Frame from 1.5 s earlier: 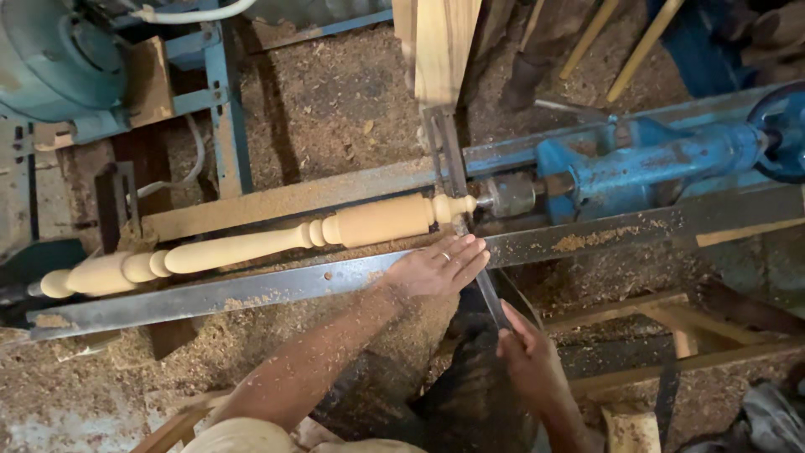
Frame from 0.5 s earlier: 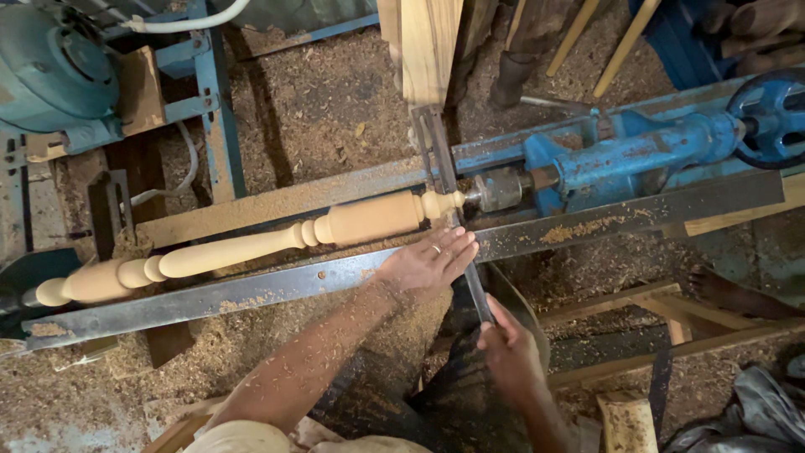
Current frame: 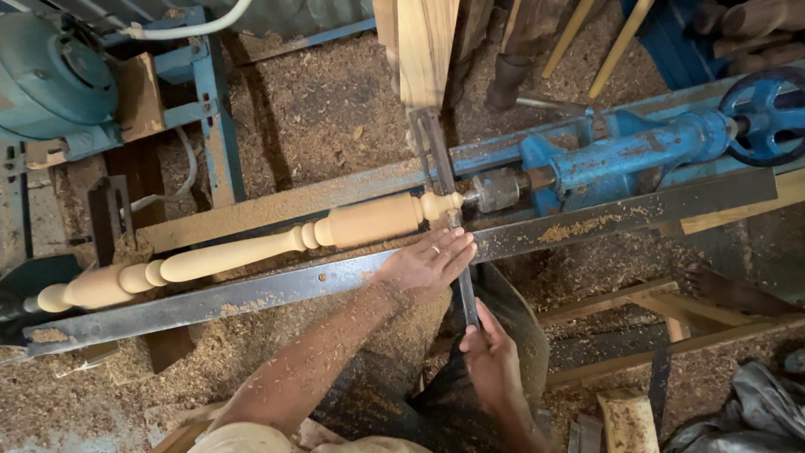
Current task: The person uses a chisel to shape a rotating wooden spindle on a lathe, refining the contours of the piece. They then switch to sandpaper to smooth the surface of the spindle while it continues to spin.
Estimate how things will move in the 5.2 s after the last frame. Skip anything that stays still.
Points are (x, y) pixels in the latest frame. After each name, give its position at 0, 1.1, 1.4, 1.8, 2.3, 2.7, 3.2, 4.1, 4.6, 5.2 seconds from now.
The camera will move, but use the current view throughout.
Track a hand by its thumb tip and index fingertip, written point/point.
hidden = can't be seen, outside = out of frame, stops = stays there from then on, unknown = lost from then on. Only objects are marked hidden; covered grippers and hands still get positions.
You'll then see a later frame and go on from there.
dark steel turning gouge: (468, 294) outside outside outside hidden hidden hidden hidden hidden hidden
flat steel chisel with pointed tang: hidden outside outside outside (547, 451) (504, 389) (456, 319) (452, 303) (456, 306) (447, 304)
left hand: (451, 270)/(469, 246) (418, 187)/(415, 182) (407, 207)/(396, 202) (422, 203)/(409, 190) (426, 230)/(434, 232) (442, 338)/(446, 326) (446, 312)/(479, 297) (450, 293)/(470, 265) (450, 288)/(475, 269) (449, 288)/(463, 263)
right hand: (466, 330)/(472, 299) (500, 441)/(520, 424) outside outside (536, 428)/(544, 420) (553, 418)/(558, 405) (454, 349)/(446, 337) (451, 324)/(454, 297) (443, 324)/(453, 303) (439, 320)/(447, 291)

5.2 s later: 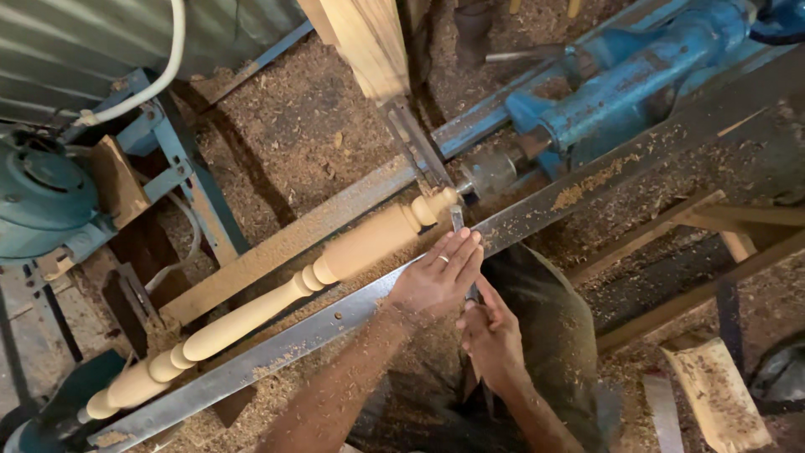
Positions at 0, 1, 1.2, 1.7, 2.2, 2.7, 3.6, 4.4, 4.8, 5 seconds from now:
flat steel chisel with pointed tang: (472, 292) (493, 278) (497, 278) (499, 277) (507, 272) (513, 266) (516, 256) (518, 264) (489, 278) (478, 285)
left hand: (469, 276)/(476, 246) (474, 277)/(486, 245) (475, 276)/(489, 244) (476, 277)/(490, 243) (481, 274)/(504, 243) (479, 269)/(500, 235) (480, 272)/(503, 229) (479, 273)/(504, 233) (470, 278)/(482, 248) (467, 284)/(474, 251)
right hand: (469, 308)/(471, 274) (499, 298)/(497, 271) (503, 300)/(502, 270) (508, 298)/(504, 266) (520, 285)/(516, 268) (522, 280)/(510, 250) (529, 269)/(513, 241) (511, 278)/(509, 249) (490, 291)/(488, 260) (476, 298)/(480, 262)

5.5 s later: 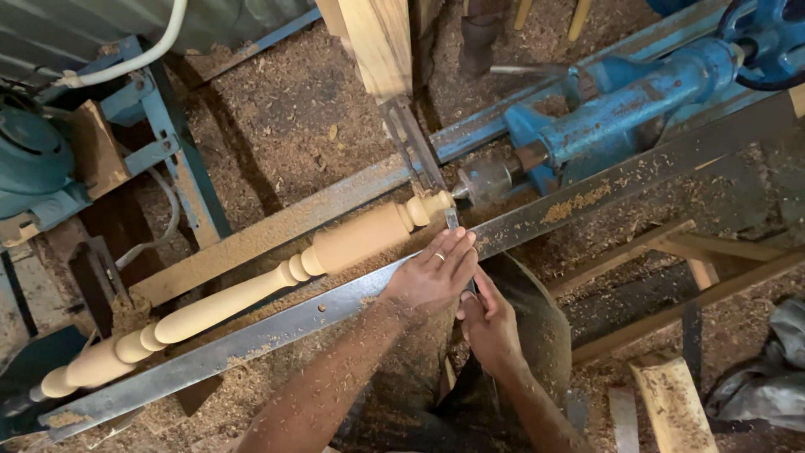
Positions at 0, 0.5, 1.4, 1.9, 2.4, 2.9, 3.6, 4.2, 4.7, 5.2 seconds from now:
flat steel chisel with pointed tang: (470, 287) (471, 284) (473, 282) (474, 281) (476, 281) (485, 287) (491, 268) (495, 262) (498, 255) (489, 276)
left hand: (464, 285)/(469, 249) (463, 275)/(469, 245) (465, 273)/(473, 242) (464, 272)/(472, 240) (464, 271)/(474, 240) (468, 273)/(482, 248) (466, 270)/(485, 235) (463, 267)/(488, 231) (464, 263)/(489, 226) (464, 274)/(483, 243)
right hand: (465, 299)/(469, 261) (465, 300)/(470, 262) (470, 296)/(473, 259) (471, 292)/(473, 256) (475, 294)/(476, 258) (474, 299)/(482, 274) (491, 278)/(488, 247) (501, 272)/(494, 244) (508, 262)/(497, 236) (485, 286)/(488, 268)

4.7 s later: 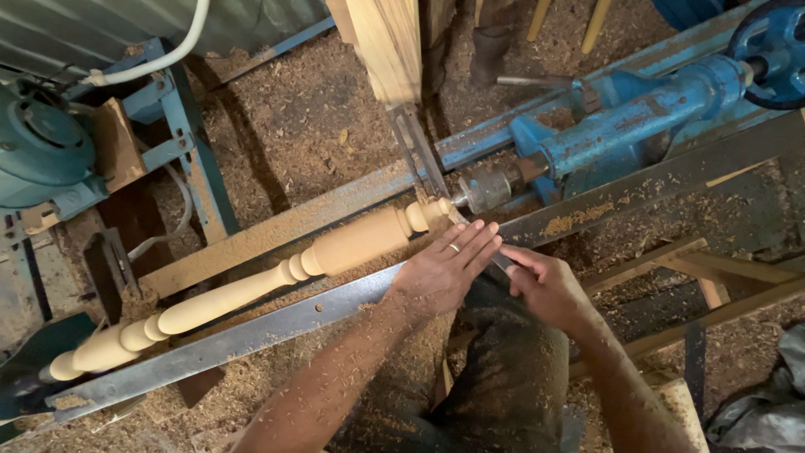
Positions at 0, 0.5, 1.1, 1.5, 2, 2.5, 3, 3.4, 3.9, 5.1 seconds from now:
flat steel chisel with pointed tang: (504, 264) (494, 286) (472, 299) (471, 296) (470, 294) (472, 292) (472, 290) (476, 289) (480, 289) (543, 425)
left hand: (469, 271)/(496, 235) (469, 282)/(490, 252) (471, 292)/(478, 259) (467, 289)/(474, 257) (471, 282)/(471, 253) (467, 293)/(472, 255) (470, 280)/(477, 251) (463, 282)/(476, 252) (465, 280)/(474, 252) (455, 338)/(448, 330)
right hand: (514, 272)/(504, 245) (490, 295)/(494, 277) (470, 302)/(477, 274) (469, 304)/(473, 272) (468, 303)/(471, 270) (467, 301)/(472, 270) (473, 298)/(475, 268) (476, 296)/(477, 265) (473, 299)/(484, 270) (557, 442)/(568, 429)

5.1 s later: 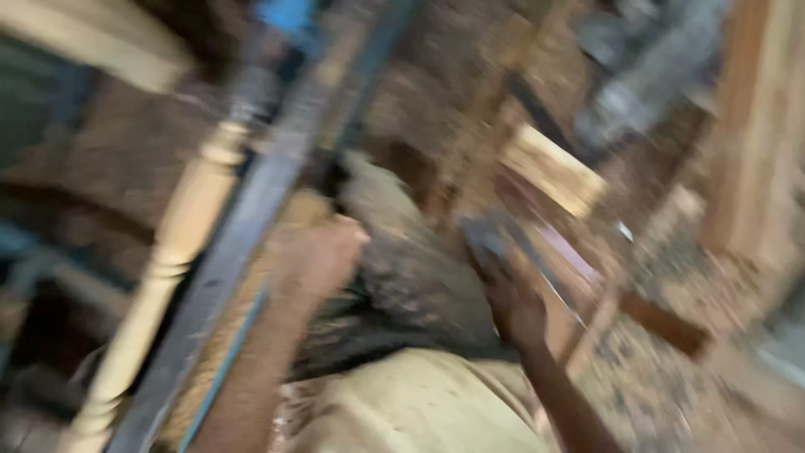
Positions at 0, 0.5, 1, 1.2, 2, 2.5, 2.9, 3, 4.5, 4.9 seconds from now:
left hand: (362, 243)/(357, 241) (322, 253)/(324, 232) (311, 181)/(307, 154) stops
right hand: (511, 277)/(513, 260) (493, 247)/(494, 229) (373, 217)/(366, 203) (368, 217)/(363, 192) (366, 212)/(356, 186) (369, 209)/(359, 185) (366, 196)/(360, 174) (361, 195)/(351, 170) (364, 196)/(353, 174) (361, 204)/(354, 178)

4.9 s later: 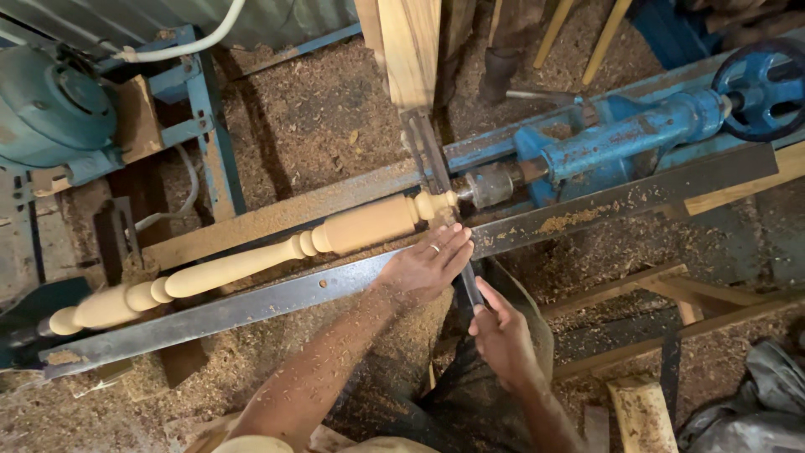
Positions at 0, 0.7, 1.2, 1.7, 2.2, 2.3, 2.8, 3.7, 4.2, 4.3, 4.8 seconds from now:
dark steel turning gouge: (472, 286) (558, 370) (523, 431) hidden hidden hidden hidden hidden hidden hidden (504, 434)
flat steel chisel with pointed tang: hidden hidden hidden (606, 439) (473, 266) (477, 257) (471, 266) (434, 290) (519, 301) (590, 346) (554, 450)
left hand: (453, 268)/(466, 241) (452, 259)/(479, 234) (462, 396)/(456, 387) (389, 377)/(396, 364) (434, 272)/(463, 244) (436, 267)/(461, 236) (440, 274)/(457, 242) (437, 258)/(442, 238) (419, 282)/(428, 259) (408, 306)/(414, 289) (447, 362)/(450, 352)
right hand: (478, 312)/(480, 282) (562, 411)/(576, 393) outside (548, 422)/(549, 402) (484, 285)/(477, 271) (490, 276)/(483, 254) (478, 284)/(474, 259) (428, 294)/(434, 263) (507, 316)/(522, 294) (564, 368)/(589, 348) outside

